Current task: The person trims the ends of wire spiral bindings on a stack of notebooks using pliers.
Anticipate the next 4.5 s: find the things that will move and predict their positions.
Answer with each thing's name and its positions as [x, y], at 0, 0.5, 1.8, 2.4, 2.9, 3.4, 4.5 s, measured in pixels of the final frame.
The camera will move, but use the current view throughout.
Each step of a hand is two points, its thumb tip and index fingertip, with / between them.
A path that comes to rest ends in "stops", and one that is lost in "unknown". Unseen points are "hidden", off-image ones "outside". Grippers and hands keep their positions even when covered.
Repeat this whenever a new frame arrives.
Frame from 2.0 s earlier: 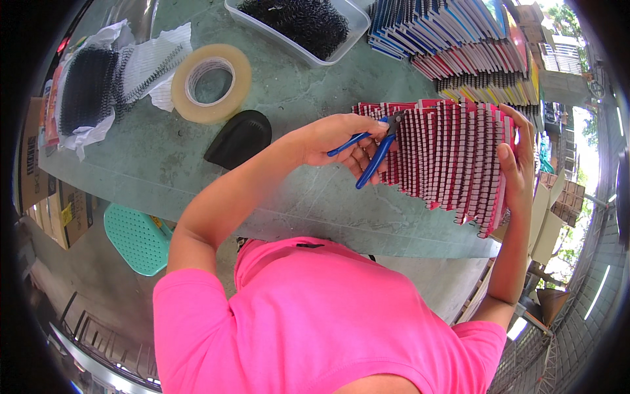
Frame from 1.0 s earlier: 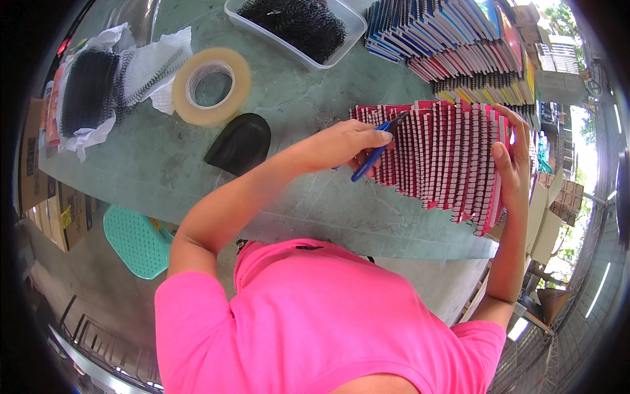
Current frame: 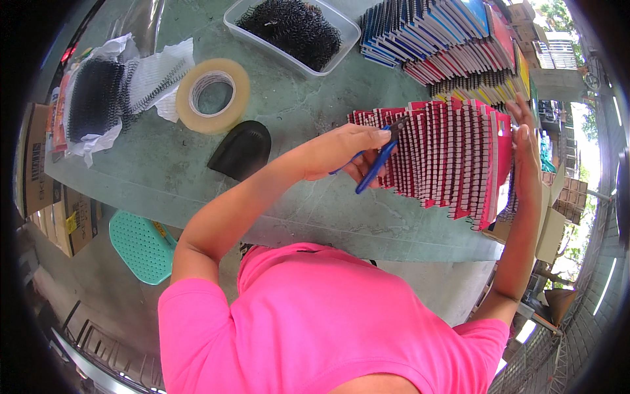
blue-handled cutting pliers: [380, 152] [382, 137] [386, 136] [392, 119] [402, 117] [405, 134] [403, 111]
left hand: [385, 135]/[387, 153] [389, 144]/[378, 134] [397, 115]/[396, 146] [398, 125]/[384, 130] [410, 129]/[391, 113] [416, 102]/[422, 150] [411, 120]/[390, 108]
right hand: [519, 125]/[507, 98] [502, 138]/[499, 98] [480, 132]/[489, 100] stops

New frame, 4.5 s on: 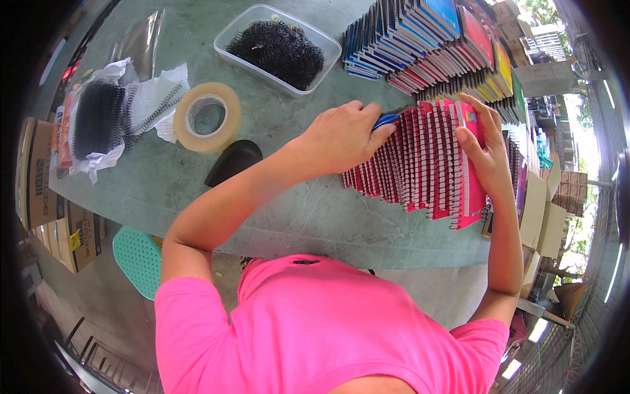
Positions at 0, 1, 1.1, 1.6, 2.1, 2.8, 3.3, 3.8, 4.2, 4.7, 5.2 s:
blue-handled cutting pliers: [383, 120] [397, 140] [399, 139] [400, 120] [405, 123] [408, 134] [303, 181] stops
stack of pink spiral notebooks: [425, 161] [426, 161] [428, 161] [428, 161] [429, 161] [431, 161] [414, 159] [415, 155] [415, 154] [405, 127] [412, 125]
left hand: [389, 128]/[370, 119] [407, 114]/[409, 152] [405, 111]/[412, 154] [404, 130]/[391, 128] [411, 140]/[391, 118] [411, 146]/[396, 132] [309, 187]/[302, 159] [373, 88]/[370, 104] [383, 101]/[383, 117] [351, 118]/[353, 123] [363, 157]/[351, 144]
right hand: [454, 131]/[464, 98] [452, 133]/[464, 100] [452, 133]/[464, 100] [452, 134]/[463, 99] [451, 132]/[464, 99] [453, 129]/[462, 95] [448, 145]/[472, 100] [443, 245]/[433, 227] [406, 187]/[377, 170] [423, 122]/[393, 122] [453, 104]/[421, 93]

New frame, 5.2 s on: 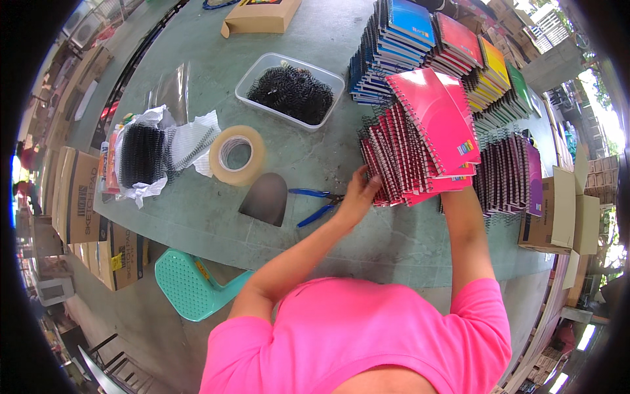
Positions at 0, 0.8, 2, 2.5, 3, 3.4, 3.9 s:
stack of pink spiral notebooks: [419, 141] [415, 143] [421, 160] [427, 154] [428, 160] [427, 160] [424, 169]
left hand: [377, 178]/[367, 168] [339, 94]/[343, 85] [413, 76]/[421, 71] [340, 127]/[346, 140] [378, 187]/[364, 185] [370, 169]/[358, 163] [467, 104]/[453, 92]
right hand: [456, 111]/[424, 107] [447, 118]/[417, 119] [491, 79]/[435, 75] [475, 112]/[445, 120] [486, 167]/[456, 167] [484, 142]/[450, 139] [457, 82]/[442, 85]

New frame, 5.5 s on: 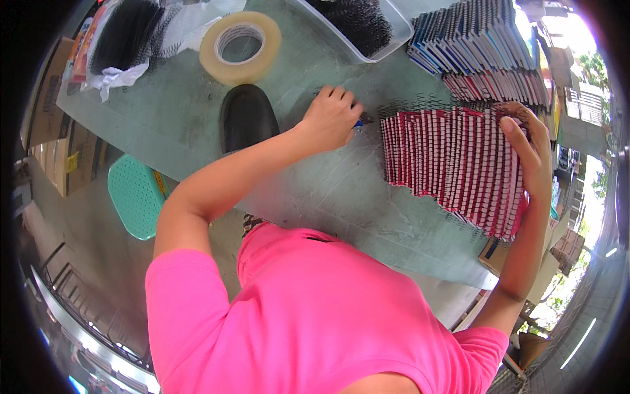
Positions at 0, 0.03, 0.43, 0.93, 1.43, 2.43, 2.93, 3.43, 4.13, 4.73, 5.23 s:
blue-handled cutting pliers: [354, 119] [357, 119] [361, 120] [365, 122] [364, 123] [369, 119] [372, 118] [372, 113] [380, 115] [381, 122] [377, 117]
left hand: [347, 131]/[352, 111] [348, 130]/[354, 109] [357, 131]/[357, 115] [354, 131]/[359, 108] [353, 131]/[356, 110] [355, 132]/[360, 111] [355, 126]/[363, 109] [358, 120]/[369, 102] [365, 123]/[374, 105] [368, 127]/[381, 109] [366, 127]/[376, 107]

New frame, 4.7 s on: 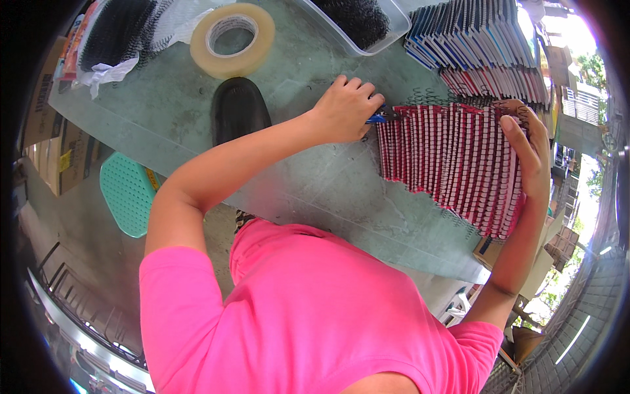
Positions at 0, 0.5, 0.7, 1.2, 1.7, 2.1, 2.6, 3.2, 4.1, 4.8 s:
blue-handled cutting pliers: [375, 117] [371, 112] [378, 111] [380, 115] [379, 112] [383, 113] [387, 107] [395, 110] [407, 108] [348, 180]
left hand: [361, 122]/[375, 103] [359, 121]/[370, 101] [363, 118]/[376, 97] [365, 122]/[377, 100] [363, 117]/[377, 97] [369, 120]/[378, 104] [371, 115]/[379, 98] [376, 119]/[388, 99] [389, 112]/[407, 90] [343, 194]/[353, 167]

